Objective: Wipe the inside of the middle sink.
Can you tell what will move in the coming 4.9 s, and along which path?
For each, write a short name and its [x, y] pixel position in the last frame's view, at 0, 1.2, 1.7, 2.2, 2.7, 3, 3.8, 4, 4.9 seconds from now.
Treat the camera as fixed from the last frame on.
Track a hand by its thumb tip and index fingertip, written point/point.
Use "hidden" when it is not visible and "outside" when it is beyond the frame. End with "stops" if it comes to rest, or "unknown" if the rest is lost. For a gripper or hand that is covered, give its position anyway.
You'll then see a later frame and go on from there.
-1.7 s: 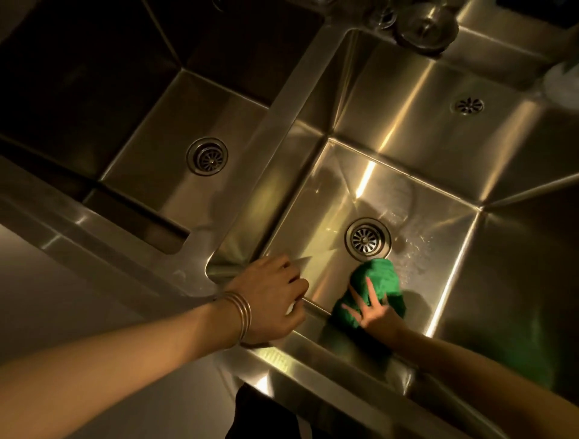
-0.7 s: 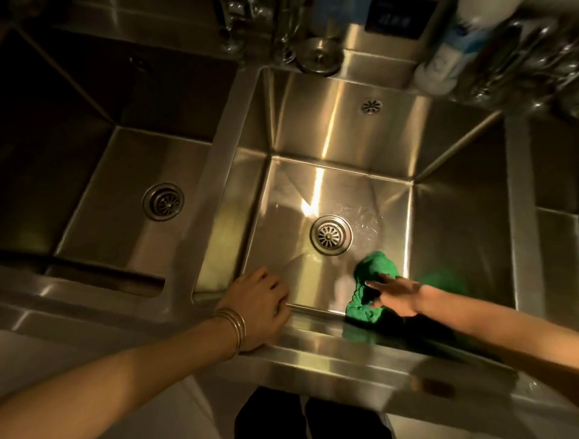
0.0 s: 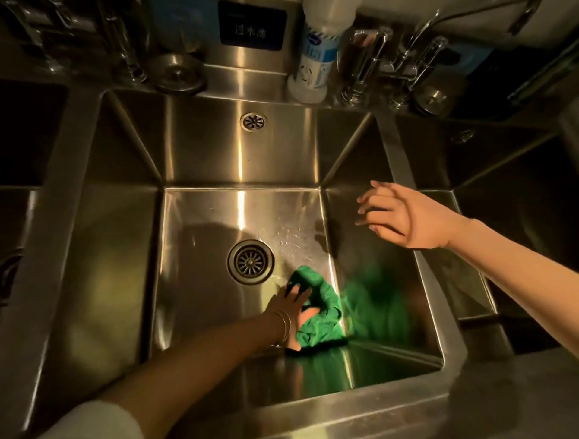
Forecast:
green cleaning cloth: [315, 308] [305, 232] [299, 209] [261, 213] [282, 243] [288, 232] [204, 181] [199, 185] [314, 247]
left hand: [300, 343]/[317, 302] [312, 262]/[314, 231] [285, 236]/[295, 216] [277, 232]/[273, 204] [255, 268]/[277, 246] [279, 248]/[286, 228] [198, 192]/[207, 194] [197, 199]/[204, 198] [304, 285]/[317, 269]
right hand: [372, 226]/[364, 211] [366, 211]/[354, 214] [368, 208]/[358, 213] [368, 213]/[357, 216] [369, 209]/[360, 216] stops

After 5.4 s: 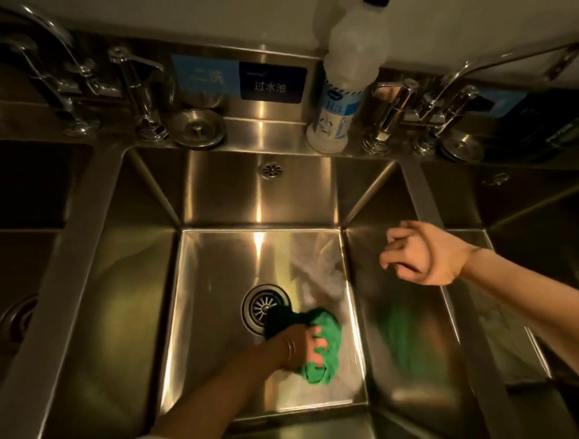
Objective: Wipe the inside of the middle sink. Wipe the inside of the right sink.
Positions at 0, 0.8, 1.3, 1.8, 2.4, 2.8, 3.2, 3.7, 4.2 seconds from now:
green cleaning cloth: [360, 327] outside outside outside outside outside outside outside outside
right hand: [396, 266]/[393, 269] outside outside outside outside outside outside outside outside

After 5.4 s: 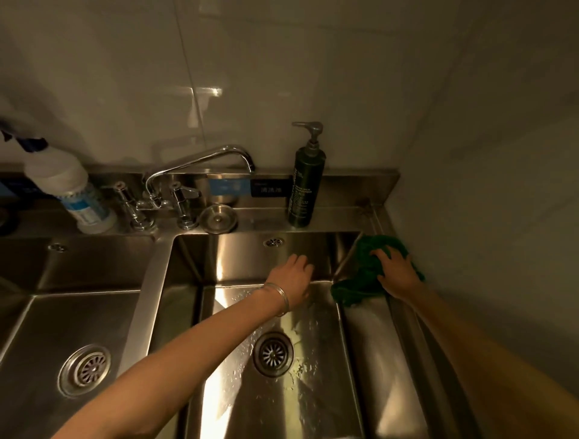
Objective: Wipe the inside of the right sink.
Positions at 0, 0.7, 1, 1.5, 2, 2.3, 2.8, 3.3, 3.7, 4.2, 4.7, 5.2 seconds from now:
green cleaning cloth: [369, 269] [337, 247] [332, 248] [314, 235] [283, 231] [315, 240] [334, 262] [326, 264] [295, 287] [229, 310] [235, 330] [212, 307]
dark green pump shampoo bottle: [305, 184] [305, 182] [306, 176] [265, 248] [244, 275] [257, 225] [289, 173] [290, 177] [291, 185] stops
left hand: [309, 285]/[309, 263] [310, 223]/[284, 190] [316, 205]/[292, 188] [272, 276]/[251, 253] [258, 303]/[236, 276] [267, 255]/[247, 229] [298, 201]/[276, 177] [298, 206]/[277, 184] [269, 232]/[262, 214] [174, 286]/[177, 264] [171, 287]/[179, 254] [169, 278]/[173, 245]
right hand: [378, 271]/[372, 250] [340, 244]/[329, 235] [329, 256]/[328, 238] [287, 238]/[289, 207] [258, 241]/[246, 217] [311, 238]/[300, 218] [343, 250]/[329, 237] [337, 279]/[319, 257] [296, 277]/[278, 261] [229, 304]/[218, 284] [234, 368]/[224, 330] [206, 302]/[209, 283]

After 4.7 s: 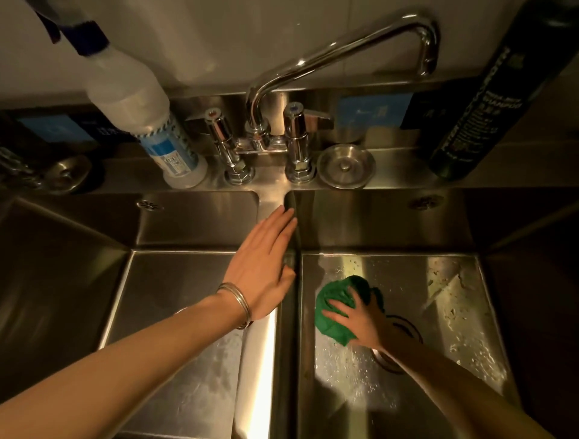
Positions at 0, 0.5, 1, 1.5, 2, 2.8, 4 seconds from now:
green cleaning cloth: [344, 308] [318, 280] [302, 321] [294, 397] [300, 320] [331, 275] [312, 359]
left hand: [289, 266]/[294, 218] [289, 255]/[287, 205] [268, 254]/[279, 206] [278, 245]/[283, 218] [290, 265]/[302, 231] [296, 268]/[286, 271] [291, 276]/[308, 252]
right hand: [347, 355]/[329, 306] [310, 274]/[312, 250] [289, 324]/[292, 289] [292, 378]/[318, 339] [291, 311]/[302, 279] [314, 287]/[315, 257] [302, 350]/[300, 347]

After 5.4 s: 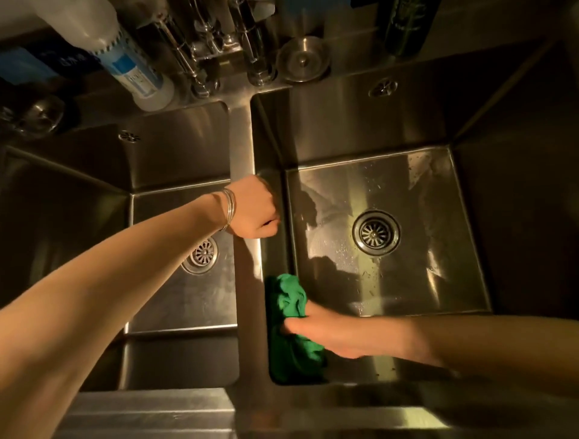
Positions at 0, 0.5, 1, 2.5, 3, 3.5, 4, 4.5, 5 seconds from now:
green cleaning cloth: hidden [298, 323] [330, 346] hidden hidden [386, 344] [396, 373] [471, 354] [533, 358]

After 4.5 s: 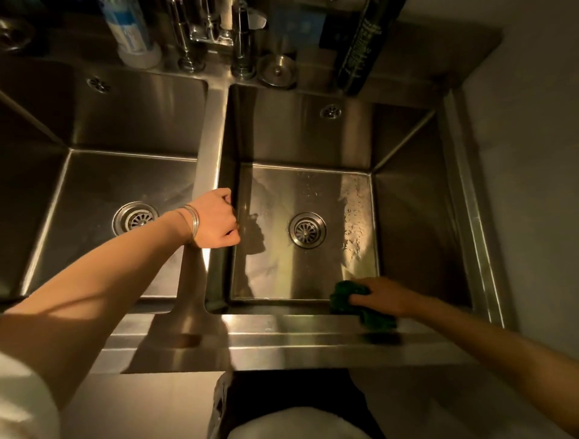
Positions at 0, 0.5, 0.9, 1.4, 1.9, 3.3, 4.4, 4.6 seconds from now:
green cleaning cloth: [360, 305] [397, 309] [426, 267] [436, 266] [418, 242] [352, 176] [329, 130] [317, 143]
left hand: [243, 228]/[216, 229] [296, 251]/[275, 250] [385, 291]/[389, 254] [473, 270]/[424, 251] [431, 218]/[421, 221] [356, 197]/[362, 179] [336, 137]/[349, 129] [313, 156]/[328, 149]
right hand: [346, 297]/[340, 291] [378, 294]/[379, 297] [423, 320]/[406, 266] [473, 250]/[463, 250] [469, 224]/[460, 229] [441, 195]/[436, 178] [420, 160]/[408, 160] [420, 158]/[410, 160]

